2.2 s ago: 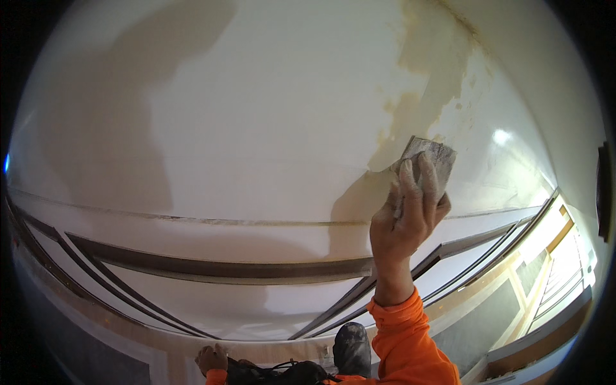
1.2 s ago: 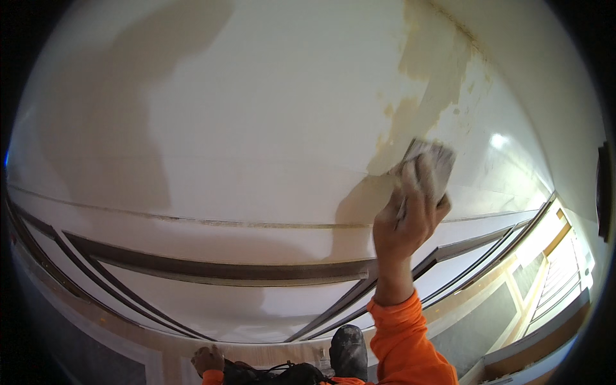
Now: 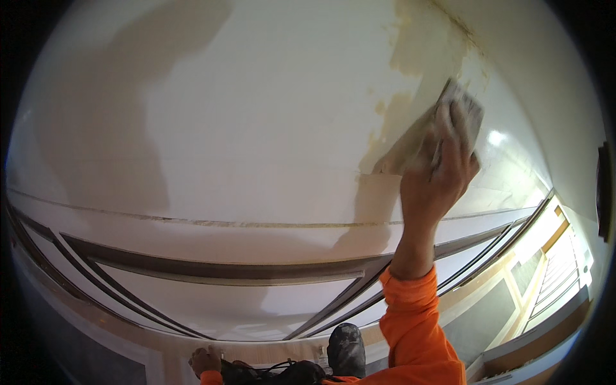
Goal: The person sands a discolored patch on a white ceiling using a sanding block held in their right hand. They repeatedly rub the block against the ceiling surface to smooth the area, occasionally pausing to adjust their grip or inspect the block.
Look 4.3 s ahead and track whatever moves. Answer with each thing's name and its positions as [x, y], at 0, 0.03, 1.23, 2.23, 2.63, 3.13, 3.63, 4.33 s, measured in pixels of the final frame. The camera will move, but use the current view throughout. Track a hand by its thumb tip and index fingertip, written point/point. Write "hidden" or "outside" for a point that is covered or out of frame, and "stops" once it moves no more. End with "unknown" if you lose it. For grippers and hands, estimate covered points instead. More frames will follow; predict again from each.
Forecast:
dusty gray sanding block: [456, 118] [449, 138] [447, 130] [447, 145] [432, 165] [446, 119] [428, 159] [415, 168]
right hand: [424, 152]/[430, 119] [418, 165]/[425, 134] [413, 159]/[419, 132] [412, 177]/[419, 151] [412, 172]/[413, 146] [424, 147]/[425, 121] [417, 165]/[420, 138] [397, 172]/[399, 148]

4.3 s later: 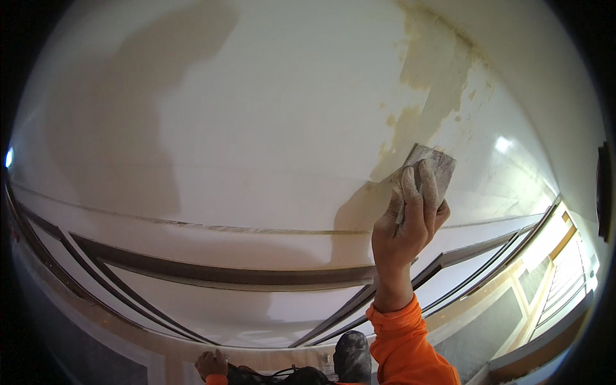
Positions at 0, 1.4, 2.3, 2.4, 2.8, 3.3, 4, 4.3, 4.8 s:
dusty gray sanding block: [425, 179] [450, 145] [438, 168] [451, 135] [471, 112] [448, 153] [449, 149] [471, 120] [477, 119]
left hand: [219, 352]/[213, 355] [220, 350]/[212, 354] [140, 347]/[135, 345] [141, 348]/[136, 346] [143, 350]/[138, 347] [143, 352]/[138, 349] [144, 353]/[140, 349] [147, 355]/[142, 350] [201, 357]/[199, 357]
right hand: [409, 182]/[411, 160] [429, 154]/[435, 127] [421, 158]/[424, 144] [426, 135]/[430, 123] [436, 127]/[437, 110] [432, 144]/[433, 127] [433, 154]/[433, 135] [454, 125]/[462, 97] [452, 127]/[459, 92]

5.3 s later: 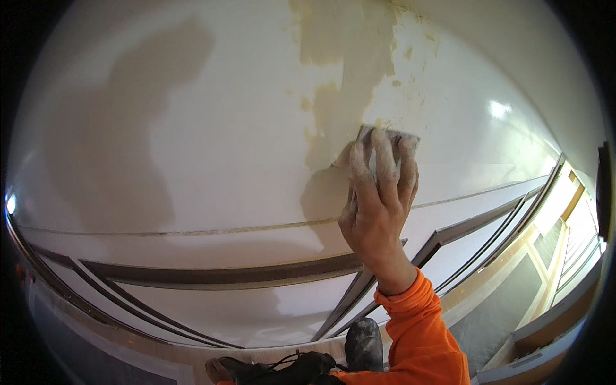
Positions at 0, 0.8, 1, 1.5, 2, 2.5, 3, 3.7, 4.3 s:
dusty gray sanding block: [385, 164] [398, 105] [380, 148] [394, 110] [388, 123] [387, 129] [390, 105] [402, 92] [408, 179]
right hand: [357, 185]/[352, 142] [369, 146]/[360, 98] [358, 163]/[353, 123] [357, 143]/[365, 107] [358, 141]/[357, 106] [363, 152]/[359, 114] [369, 139]/[367, 95] [367, 139]/[363, 98] [378, 200]/[385, 172]

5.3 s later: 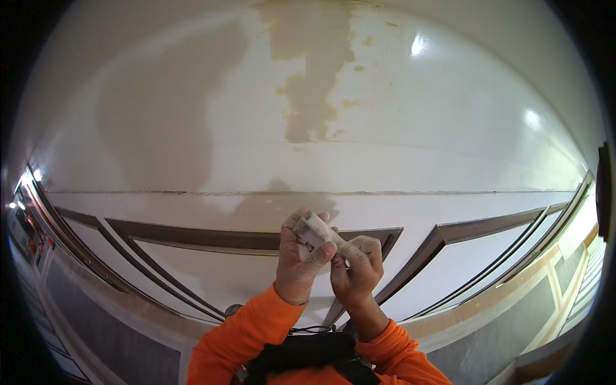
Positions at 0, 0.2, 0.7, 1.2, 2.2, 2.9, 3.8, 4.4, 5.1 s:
dusty gray sanding block: [320, 239] [314, 238] [279, 93] [296, 75] [293, 73] [275, 81] [292, 128] [291, 141] [290, 129]
left hand: [325, 243]/[306, 209] [323, 239]/[293, 201] [305, 97]/[297, 70] [313, 83]/[316, 54] [314, 76]/[311, 51] [307, 80]/[301, 57] [311, 123]/[307, 101] [318, 134]/[310, 114] [311, 115]/[308, 95]
right hand: [330, 249]/[338, 244] [328, 276]/[346, 260] [382, 301]/[383, 298] [363, 319]/[371, 315] [357, 320]/[371, 311] [356, 319]/[369, 312] [355, 323]/[369, 313] [356, 321]/[371, 312] [355, 323]/[365, 313]

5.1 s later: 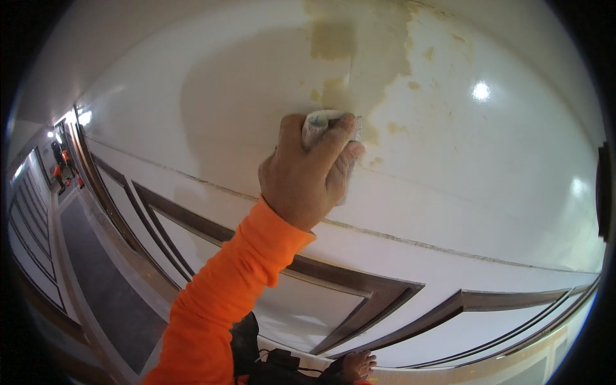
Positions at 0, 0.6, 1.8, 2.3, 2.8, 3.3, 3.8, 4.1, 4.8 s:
dusty gray sanding block: [331, 143] [332, 138] [347, 81] [332, 126] [339, 78] [336, 148] [340, 96] [345, 76] [335, 96]
left hand: [360, 132]/[359, 107] [358, 130]/[355, 104] [372, 95]/[363, 63] [362, 122]/[360, 97] [365, 91]/[369, 63] [359, 154]/[360, 128] [365, 111]/[364, 85] [370, 80]/[368, 52] [360, 102]/[359, 76]

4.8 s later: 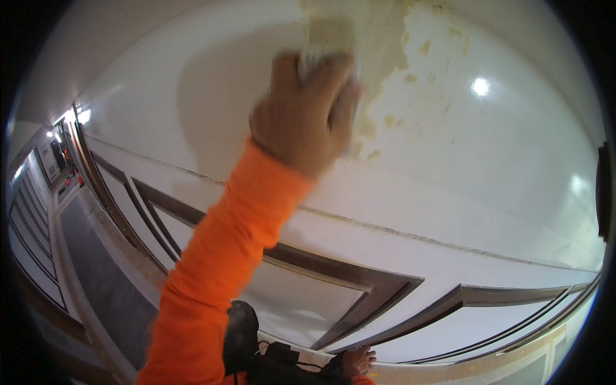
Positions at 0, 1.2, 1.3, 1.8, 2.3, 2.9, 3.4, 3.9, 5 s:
dusty gray sanding block: [328, 91] [336, 92] [335, 78] [333, 118] [329, 109] [334, 88] [331, 122] [333, 63] [325, 123]
left hand: [352, 97]/[351, 71] [359, 105]/[353, 82] [360, 92]/[355, 70] [358, 117]/[352, 95] [361, 105]/[355, 78] [361, 99]/[355, 71] [357, 121]/[352, 98] [365, 62]/[355, 39] [359, 107]/[351, 86]

